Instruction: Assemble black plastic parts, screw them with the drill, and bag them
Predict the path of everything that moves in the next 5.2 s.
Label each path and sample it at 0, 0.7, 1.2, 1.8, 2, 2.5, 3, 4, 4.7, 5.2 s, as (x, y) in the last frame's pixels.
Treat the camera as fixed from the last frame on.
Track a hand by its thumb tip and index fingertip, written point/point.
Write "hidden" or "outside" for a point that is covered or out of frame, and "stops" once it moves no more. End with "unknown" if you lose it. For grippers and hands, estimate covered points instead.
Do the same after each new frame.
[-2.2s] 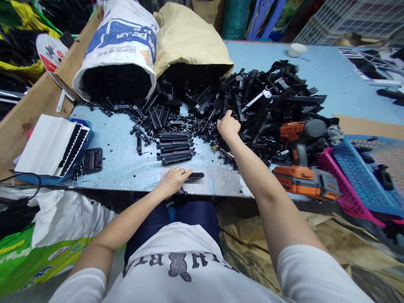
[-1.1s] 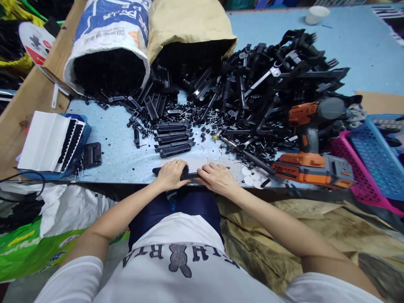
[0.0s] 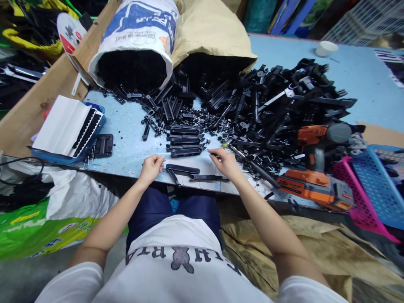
black plastic hinged arm: (182, 169) (184, 170) (184, 171) (203, 215) (211, 219) (182, 162) (176, 157) (176, 157) hidden hidden
black plastic bracket: (207, 178) (207, 178) (208, 177) (223, 223) (227, 225) hidden hidden hidden hidden hidden
black plastic hinged arm: hidden hidden hidden hidden hidden hidden (160, 102) (193, 168) (196, 170) (192, 167)
short black plastic strip: hidden hidden hidden hidden hidden (145, 131) (142, 131) (178, 167) (180, 164) (188, 163)
left hand: (163, 157)/(163, 163) (173, 165)/(172, 162) (193, 181)/(193, 168) (195, 201)/(194, 204) (194, 218)/(209, 205) (187, 169)/(190, 161) (155, 137)/(149, 131) (179, 169)/(183, 161) (183, 167)/(187, 156) (185, 164)/(189, 154)
right hand: (212, 155)/(208, 152) (201, 171)/(198, 173) (199, 178)/(195, 172) (226, 200)/(218, 209) (217, 190)/(198, 183) (188, 145)/(185, 137) (156, 113)/(163, 97) (194, 173)/(192, 161) (194, 167)/(189, 154) (191, 174)/(192, 157)

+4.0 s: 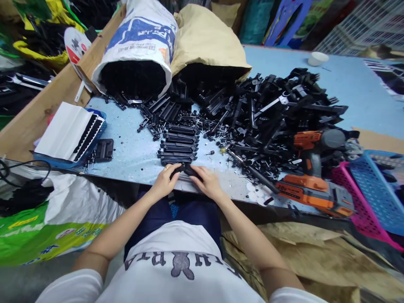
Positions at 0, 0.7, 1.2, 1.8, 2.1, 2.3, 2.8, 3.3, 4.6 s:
black plastic hinged arm: (191, 172) (194, 174) (190, 171) (196, 170) (199, 171) (196, 167) (201, 168) (187, 178) (175, 176)
short black plastic strip: (176, 171) (178, 168) (185, 167) (186, 175) (189, 174) (189, 167) (181, 172) (174, 176) hidden
left hand: (178, 173)/(181, 165) (182, 171)/(185, 161) (183, 168)/(187, 158) (187, 174)/(184, 179) (189, 174)/(190, 173) (187, 174)/(191, 159) (190, 168)/(198, 155) (178, 178)/(172, 163) (194, 187)/(191, 175)
right hand: (192, 177)/(190, 165) (192, 171)/(187, 159) (189, 178)/(190, 161) (199, 179)/(196, 161) (201, 180)/(202, 163) (197, 177)/(199, 158) (198, 179)/(210, 160) (210, 136)/(213, 129) (202, 185)/(206, 182)

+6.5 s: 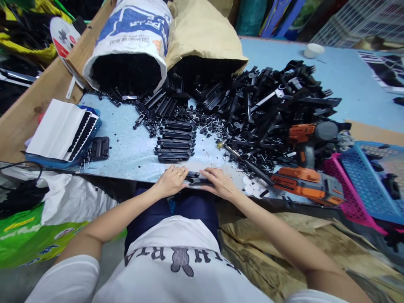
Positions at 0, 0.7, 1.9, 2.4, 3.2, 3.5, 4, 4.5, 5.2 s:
orange and gray cordless drill: (306, 156) (306, 156) hidden (189, 100) (182, 112) (179, 119) (180, 130) (173, 142) (182, 145)

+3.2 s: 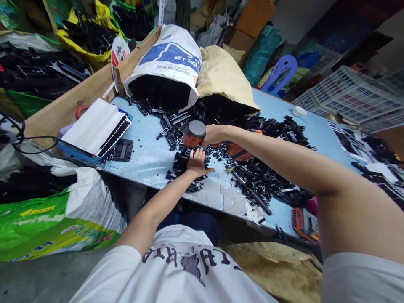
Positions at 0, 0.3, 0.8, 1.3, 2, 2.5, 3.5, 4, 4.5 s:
orange and gray cordless drill: (216, 140) (217, 146) (217, 155) (212, 165) (218, 169) (248, 146) (248, 164) (247, 174) (251, 187)
left hand: (216, 170)/(204, 154) (212, 183)/(200, 165) (212, 184)/(201, 166) (211, 183)/(202, 169) (205, 193)/(201, 172) (197, 195)/(197, 171) unknown
right hand: (205, 148)/(207, 146) (205, 155)/(209, 155) (202, 164)/(200, 159) (197, 175)/(197, 171) (205, 177)/(203, 172) (230, 146)/(231, 148) (233, 168)/(233, 168) (233, 178)/(228, 174) (231, 193)/(226, 188)

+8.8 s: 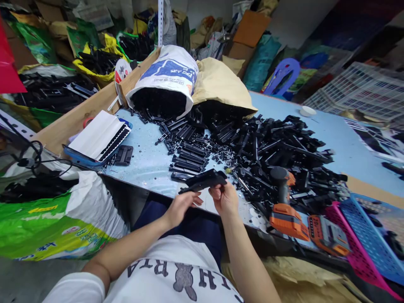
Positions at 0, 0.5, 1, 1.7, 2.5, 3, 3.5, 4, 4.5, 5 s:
bunch of assembled black plastic parts: (194, 168) (192, 163) (189, 163) (190, 173) (30, 197) hidden hidden hidden hidden hidden
left hand: (192, 195)/(200, 198) (185, 168)/(187, 169) (186, 176)/(187, 180) (194, 177)/(188, 175) outside (75, 214)/(47, 210) (174, 183)/(179, 172) (188, 191)/(189, 187) (182, 185)/(184, 180) (165, 143)/(159, 136)
right hand: (221, 178)/(217, 189) (201, 175)/(208, 179) (200, 154)/(197, 150) (190, 169)/(187, 161) unknown

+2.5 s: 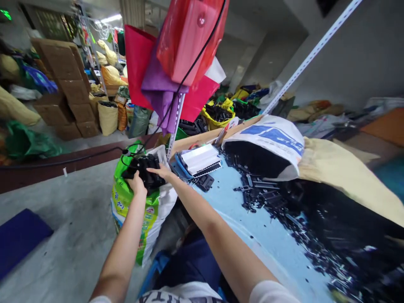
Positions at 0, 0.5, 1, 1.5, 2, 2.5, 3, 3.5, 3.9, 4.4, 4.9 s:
slotted black plastic strip: hidden hidden hidden hidden hidden (251, 190) (248, 188) (248, 187) (261, 227) (261, 251) (262, 255)
left hand: (140, 169)/(134, 171) (192, 208)/(188, 194) (266, 248)/(280, 240) (279, 271)/(282, 268) (270, 256)/(273, 253) (251, 195)/(246, 185) (246, 192)/(243, 185) (246, 192)/(241, 186) (261, 231)/(254, 222) (256, 252)/(253, 246) (255, 254)/(255, 250)

